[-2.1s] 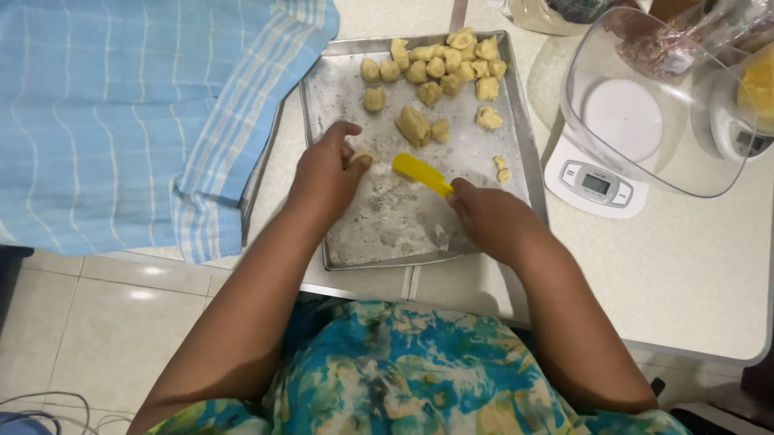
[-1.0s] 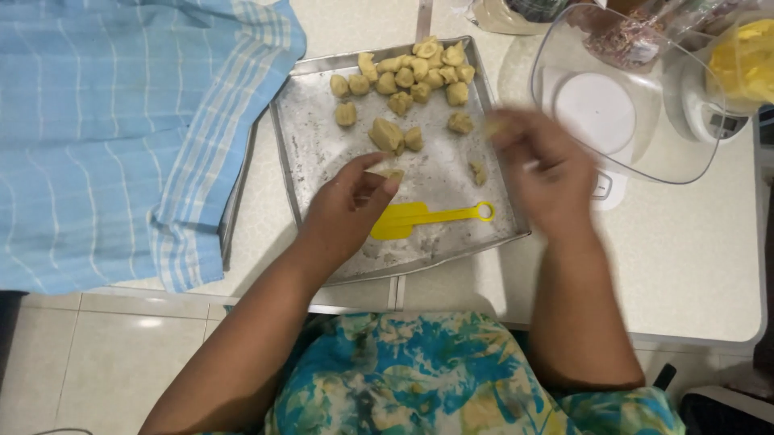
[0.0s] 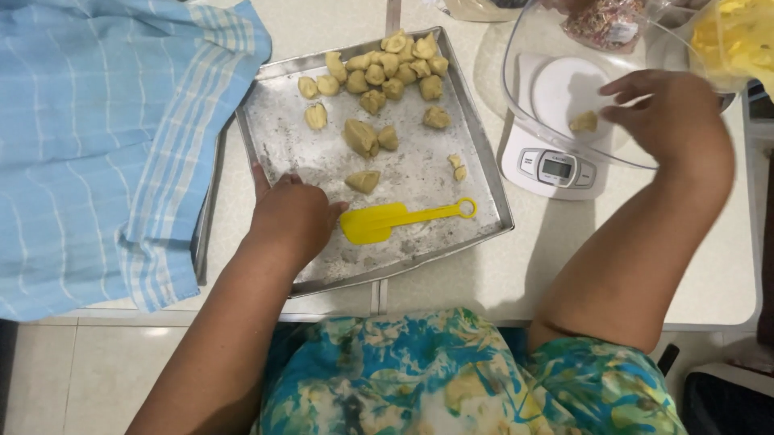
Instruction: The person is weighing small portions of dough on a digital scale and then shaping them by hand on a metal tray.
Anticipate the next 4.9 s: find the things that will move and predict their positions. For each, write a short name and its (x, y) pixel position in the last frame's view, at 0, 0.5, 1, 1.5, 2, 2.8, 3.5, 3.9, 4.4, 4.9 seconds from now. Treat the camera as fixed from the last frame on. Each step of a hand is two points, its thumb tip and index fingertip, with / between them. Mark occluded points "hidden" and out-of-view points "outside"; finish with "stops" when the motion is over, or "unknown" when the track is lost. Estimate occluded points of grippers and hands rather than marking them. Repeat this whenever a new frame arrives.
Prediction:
rounded dough portion: (584, 122) (590, 168) (603, 151) (616, 133) (630, 115) (596, 107) (577, 109) stops
right hand: (603, 115)/(604, 98) (580, 176)/(575, 137) (562, 206)/(540, 151) (541, 224)/(524, 160) (633, 105)/(632, 95) (596, 106)/(596, 104) (633, 71)/(628, 66) (621, 78)/(624, 70) (621, 81)/(618, 77) (576, 122)/(574, 93)

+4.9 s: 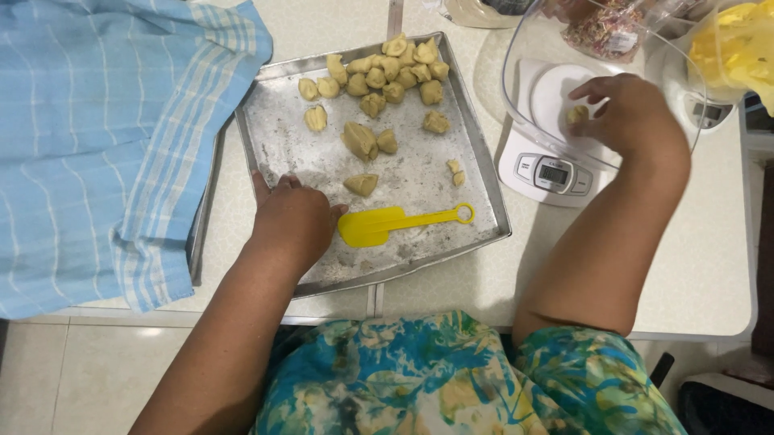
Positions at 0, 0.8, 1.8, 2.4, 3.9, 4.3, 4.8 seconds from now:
rounded dough portion: (578, 116) (657, 75) (656, 82) (642, 89) (630, 99) (654, 97) (649, 99)
left hand: (343, 206)/(321, 226) (343, 205)/(321, 229) (343, 206)/(321, 227) (342, 207)/(319, 227) (349, 203)/(318, 232) (469, 237)/(469, 189) (531, 208)/(528, 161)
right hand: (575, 131)/(574, 102) (648, 72)/(654, 59) (632, 89)/(647, 69) (611, 102)/(632, 81) (610, 120)/(623, 93) (641, 100)/(647, 94) (635, 106)/(649, 84)

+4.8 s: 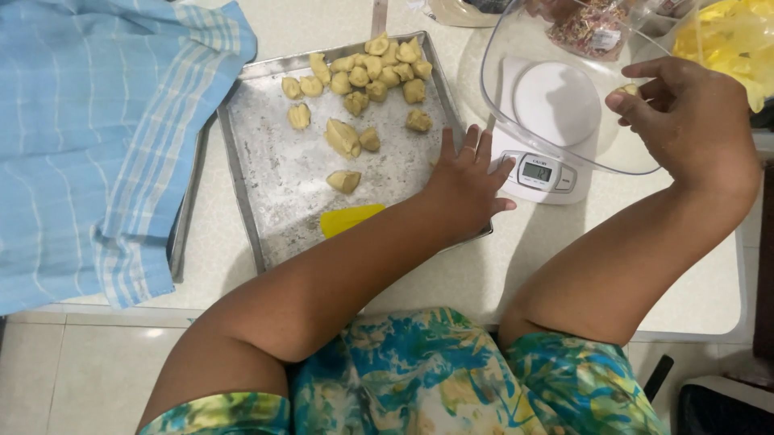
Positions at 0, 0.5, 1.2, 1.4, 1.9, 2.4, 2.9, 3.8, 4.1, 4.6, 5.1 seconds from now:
rounded dough portion: (628, 93) (616, 95) (555, 126) stops
tiny dough scrap: (437, 164) (437, 164) (437, 164) (437, 164) (437, 164) (437, 164) (437, 164) (432, 161) (565, 84) (574, 124) (571, 128)
left hand: (514, 204)/(511, 157) (515, 211)/(501, 161) (292, 176)/(277, 162) (312, 188)/(284, 223) (328, 194)/(305, 229) (328, 193)/(304, 226) (314, 197)/(306, 215) (315, 195)/(298, 212) (321, 197)/(307, 219) stops
right hand: (614, 100)/(628, 78) (602, 101)/(616, 80) (561, 125)/(558, 118) (590, 96)/(590, 92) (606, 101)/(608, 97) (602, 102)/(604, 96) (603, 99)/(605, 91) (447, 165)/(434, 166) (561, 87)/(568, 77) (584, 125)/(578, 127) (608, 98)/(603, 105)

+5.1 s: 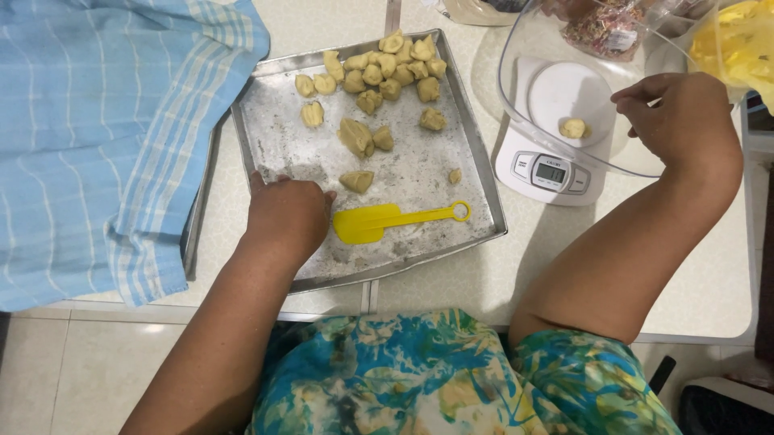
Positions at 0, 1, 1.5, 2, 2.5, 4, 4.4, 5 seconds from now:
rounded dough portion: (572, 128) (572, 128) (569, 129) (602, 80) (458, 95) (413, 101) stops
small dough portion: (383, 139) (383, 139) (383, 139) (383, 139) (383, 139) (423, 126) (590, 111) (578, 123)
left hand: (333, 195)/(316, 218) (333, 197)/(317, 216) (321, 206)/(324, 219) (308, 214)/(337, 207) (311, 216)/(328, 216) (316, 210)/(315, 214) (313, 215)/(328, 211) (327, 200)/(315, 216)
right hand: (624, 100)/(618, 107) (616, 105)/(612, 113) (572, 134)/(580, 131) (587, 90)/(599, 67) (449, 106)/(446, 81) (423, 151)/(408, 109) (589, 120)/(597, 105) (604, 107)/(615, 96)

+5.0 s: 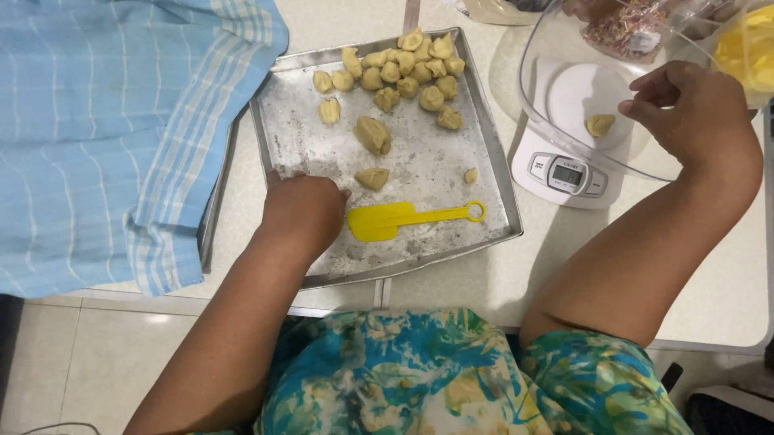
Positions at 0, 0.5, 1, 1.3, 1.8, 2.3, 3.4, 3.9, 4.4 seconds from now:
wedge-shaped dough portion: (371, 178) (371, 178) (371, 178) (371, 178) (371, 178) (370, 180) (379, 161) (603, 113) (596, 119)
small dough portion: (599, 124) (599, 124) (610, 106) (493, 97) (468, 104) stops
left hand: (344, 196)/(331, 211) (346, 195)/(330, 214) (323, 207)/(351, 203) (332, 203)/(332, 216) (322, 210)/(320, 210) (330, 201)/(322, 201) (360, 167)/(370, 135) (359, 199)/(326, 191) (366, 196)/(336, 226)
right hand: (627, 109)/(638, 98) (619, 113)/(630, 99) (607, 108)/(612, 99) (502, 105)/(491, 91) (393, 175)/(380, 170) (386, 187)/(383, 178) (393, 164)/(383, 155) (603, 114)/(612, 104) (658, 77)/(659, 79)

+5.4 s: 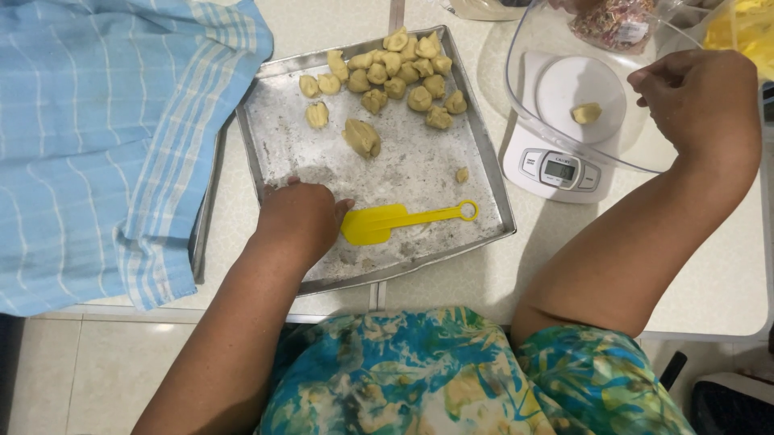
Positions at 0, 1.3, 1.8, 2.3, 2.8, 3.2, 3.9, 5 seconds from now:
yellow plastic spatula: (408, 219) (408, 219) (408, 219) (416, 224) (418, 168) (377, 178) stops
wedge-shaped dough portion: (585, 114) (568, 42) (498, 73) (435, 102) stops
large dough chunk: (362, 138) (362, 138) (369, 144) (349, 151) (350, 166) (352, 170) (352, 172) (347, 176)
left hand: (352, 202)/(327, 227) (345, 198)/(315, 224) (358, 141)/(375, 133) (354, 166)/(340, 150) (354, 182)/(342, 163) (351, 182)/(341, 166) stops
right hand: (639, 77)/(639, 85) (557, 55)/(579, 28) (452, 118)/(443, 108) (429, 228)/(428, 220) (421, 187)/(419, 175) (387, 201)/(389, 188) (384, 212)/(386, 200) (388, 199)/(389, 195)

